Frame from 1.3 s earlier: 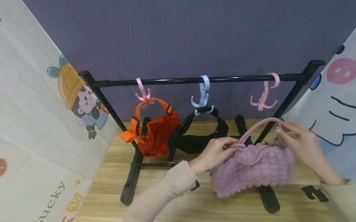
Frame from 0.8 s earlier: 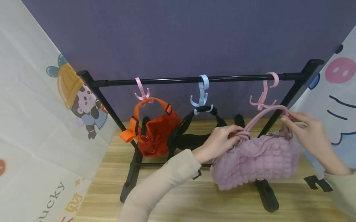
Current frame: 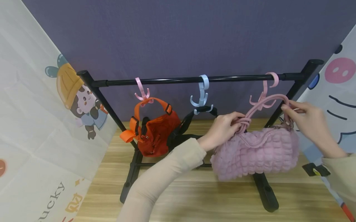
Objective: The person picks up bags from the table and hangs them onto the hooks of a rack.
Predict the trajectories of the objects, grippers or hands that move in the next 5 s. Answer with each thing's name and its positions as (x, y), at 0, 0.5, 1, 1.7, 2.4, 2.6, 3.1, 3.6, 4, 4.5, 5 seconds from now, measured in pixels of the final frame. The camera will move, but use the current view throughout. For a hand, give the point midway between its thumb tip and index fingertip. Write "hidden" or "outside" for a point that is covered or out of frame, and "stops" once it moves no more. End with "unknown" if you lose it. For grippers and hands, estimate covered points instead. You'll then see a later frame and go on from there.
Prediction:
pink quilted handbag: (256, 152) (256, 152) (256, 149) (254, 147) (252, 151) (251, 152) (248, 152) stops
left hand: (246, 120) (246, 118) (245, 118) (240, 117) (238, 119) (238, 120) (239, 123) (238, 125) (236, 125) (232, 127) (219, 133)
right hand: (292, 104) (289, 104) (288, 102) (285, 101) (283, 107) (282, 108) (279, 111) (276, 113) (275, 115) (277, 115) (276, 120)

